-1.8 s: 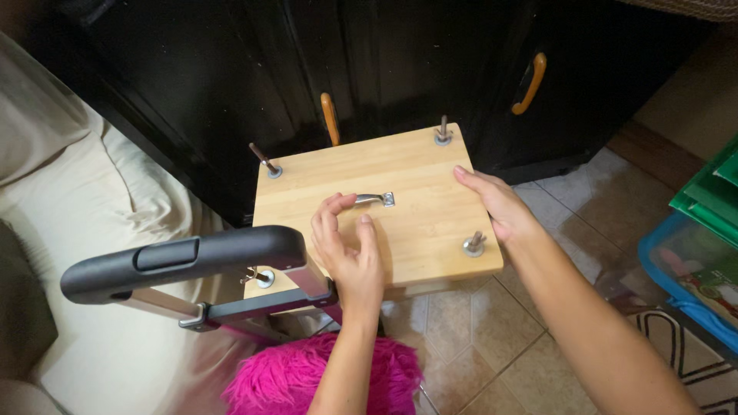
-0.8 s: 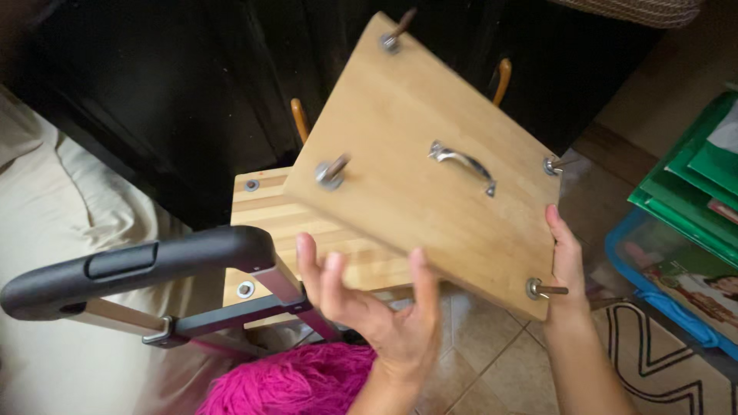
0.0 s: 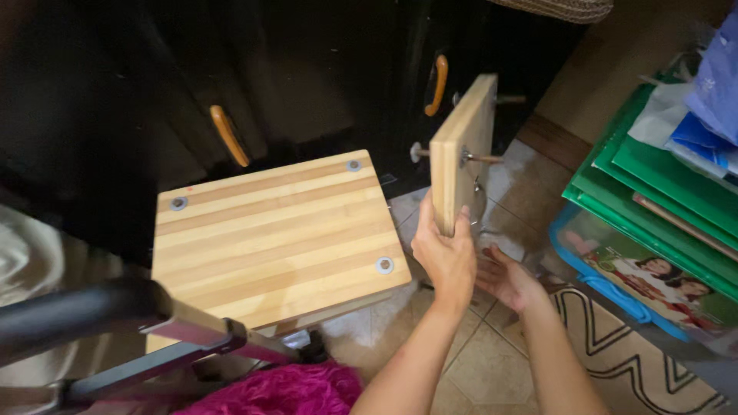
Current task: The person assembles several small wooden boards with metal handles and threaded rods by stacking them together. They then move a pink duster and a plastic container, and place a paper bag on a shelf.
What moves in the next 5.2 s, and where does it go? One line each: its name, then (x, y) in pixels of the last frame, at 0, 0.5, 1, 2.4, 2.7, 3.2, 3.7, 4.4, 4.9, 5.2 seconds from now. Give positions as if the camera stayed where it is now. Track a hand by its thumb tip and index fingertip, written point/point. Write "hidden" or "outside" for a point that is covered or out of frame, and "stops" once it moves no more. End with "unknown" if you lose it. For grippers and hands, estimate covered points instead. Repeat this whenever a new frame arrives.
wooden press board with metal handle and bolts: (465, 173) (489, 208) (499, 207) (507, 197) (508, 188) (507, 186) (509, 189) (500, 211) (495, 231) (493, 224)
left hand: (463, 210)/(438, 186) (487, 235)/(472, 209) (487, 252)/(478, 222) (543, 150)/(474, 127) (534, 157)/(486, 119) (462, 269)/(445, 232) (467, 274)/(435, 243) (449, 272)/(442, 246) (449, 239)/(445, 231) (456, 230)/(448, 223)
right hand: (495, 249)/(484, 249) (463, 216)/(481, 202) (473, 220)/(477, 219) (470, 240)/(467, 229) (463, 242)/(465, 229) (483, 228)/(500, 214) (485, 224)/(504, 206) (483, 257)/(501, 242) (477, 286)/(492, 268) (478, 281)/(495, 264)

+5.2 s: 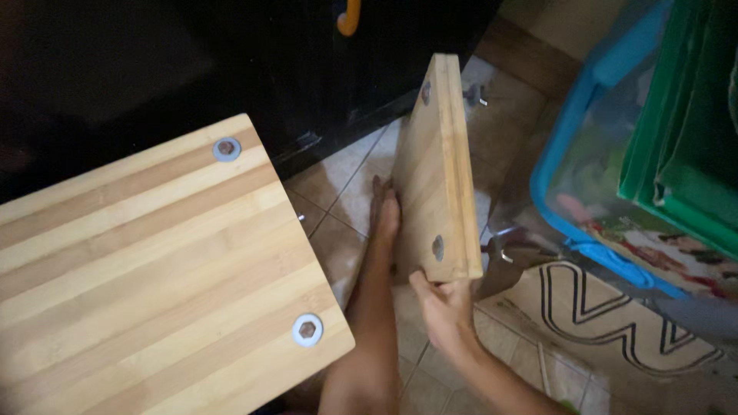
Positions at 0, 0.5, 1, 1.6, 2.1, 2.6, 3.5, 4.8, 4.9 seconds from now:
wooden press board with metal handle and bolts: (436, 179) (457, 136) (475, 87) (494, 45) (494, 36) (506, 24) (503, 14) (475, 35) (475, 35)
left hand: (391, 185)/(382, 174) (389, 148)/(404, 139) (406, 157)/(390, 86) (340, 170)/(343, 105) (343, 177)/(328, 121) (344, 174)/(331, 124) (344, 174)/(331, 120) (376, 214)/(369, 132) (391, 191)/(383, 108)
right hand: (416, 272)/(438, 243) (411, 204)/(440, 179) (411, 147)/(399, 107) (454, 78)/(512, 61) (450, 71)/(498, 45) (482, 52)/(518, 20) (477, 27)/(522, 2) (459, 97)/(514, 62) (464, 92)/(515, 59)

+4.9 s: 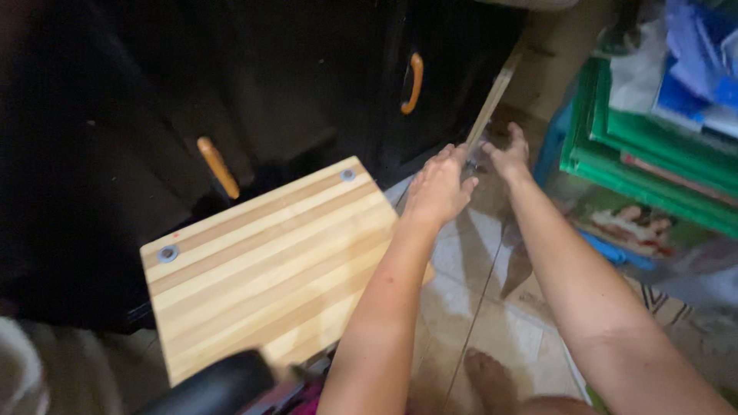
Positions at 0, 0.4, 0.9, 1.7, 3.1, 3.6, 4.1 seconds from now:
wooden press board with metal handle and bolts: (487, 113) (506, 96) (512, 78) (504, 72) (519, 83) (517, 85) (513, 81)
left hand: (472, 184)/(464, 145) (502, 118)/(487, 111) (513, 93)/(496, 88) (498, 95)/(488, 96) (489, 118)/(481, 108) (479, 120)/(469, 102) (469, 127)/(455, 110)
right hand: (485, 146)/(513, 124) (494, 127)/(511, 116) (514, 96)/(491, 106) (482, 129)/(478, 136) (497, 102)/(522, 103) (489, 122)/(528, 104) (477, 121)/(492, 112)

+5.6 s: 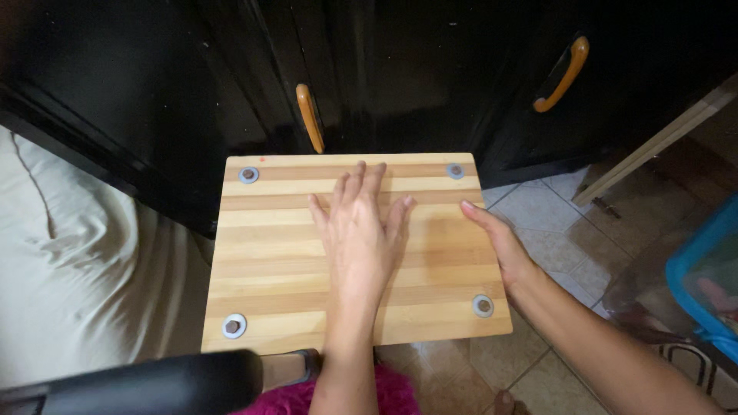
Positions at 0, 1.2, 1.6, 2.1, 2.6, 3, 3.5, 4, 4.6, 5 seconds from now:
striped wooden press board with bolts: (357, 248) (536, 193) (594, 217) (639, 236) (648, 255) (653, 249) (684, 252) (737, 227) (732, 208) outside
left hand: (408, 200)/(377, 166) (487, 196)/(407, 138) (634, 208)/(588, 145) (661, 257)/(657, 231) (670, 272)/(670, 249) (677, 263)/(676, 241) (699, 273)/(703, 253) outside outside (693, 276)/outside
right hand: (465, 205)/(437, 213) (630, 252)/(582, 233) (618, 286)/(569, 264) (602, 274)/(572, 258) (599, 272)/(575, 259) (593, 297)/(571, 284) (587, 318)/(568, 305) (598, 304)/(581, 295) (574, 307)/(561, 315) (594, 281)/(583, 278)

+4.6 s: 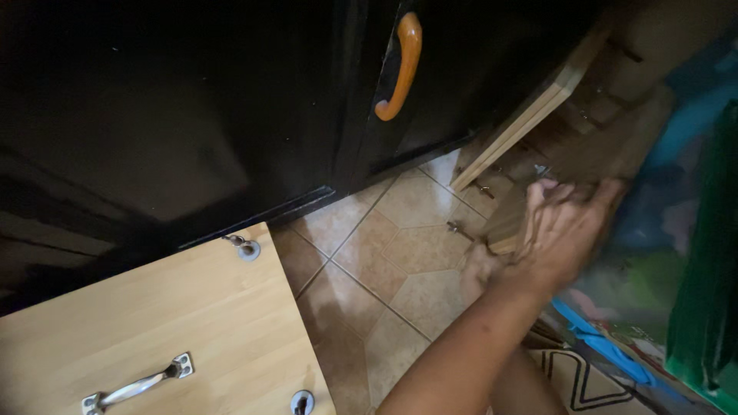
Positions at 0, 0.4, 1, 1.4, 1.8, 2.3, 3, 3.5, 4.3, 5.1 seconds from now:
striped wooden press board with bolts: (582, 173) (592, 151) (600, 145) (593, 140) (632, 156) stops
wooden press board with metal handle and wing nuts: (144, 369) (144, 369) (144, 369) (144, 369) (144, 369) (144, 369) (118, 367) (186, 339) (390, 241) (493, 218)
left hand: (593, 223)/(621, 187) (552, 250)/(611, 184) (526, 259)/(533, 208) (509, 270)/(510, 226) (429, 269)/(422, 232) (173, 337)/(139, 309) (164, 340)/(132, 317) (109, 412)/(57, 384) (287, 348)/(223, 300) (448, 294)/(438, 270)
right hand: (458, 279)/(450, 284) (475, 245)/(467, 240) (490, 224)/(490, 216) (495, 195)/(497, 187) (423, 203)/(420, 188) (289, 254)/(285, 257) (253, 261)/(256, 254) (328, 267)/(306, 264) (479, 274)/(437, 266) (453, 244)/(434, 235)

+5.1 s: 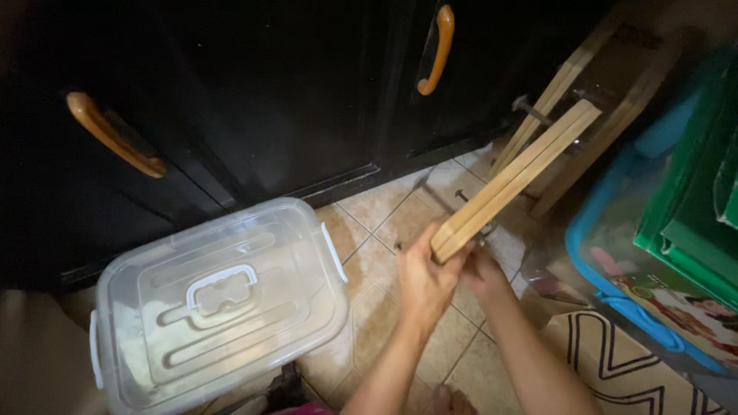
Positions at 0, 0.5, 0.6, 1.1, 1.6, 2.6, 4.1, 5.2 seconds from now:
wooden press board with metal handle and wing nuts: (507, 190) (515, 168) (509, 164) (482, 159) (478, 144) (472, 148) stops
pink furry trolley bag with telescopic handle: (294, 410) hidden hidden hidden hidden hidden outside (441, 368)
left hand: (468, 243)/(459, 226) (470, 196)/(465, 173) (470, 191)/(464, 167) (450, 170)/(443, 141) (444, 149)/(418, 147) (400, 195)/(386, 169) outside/(390, 371) (406, 273)/(391, 231)
right hand: (477, 242)/(458, 235) (475, 202)/(464, 205) (475, 208)/(462, 204) (475, 197)/(457, 198) (471, 181)/(456, 181) (437, 211)/(431, 206) outside/(292, 397) (481, 243)/(509, 210)

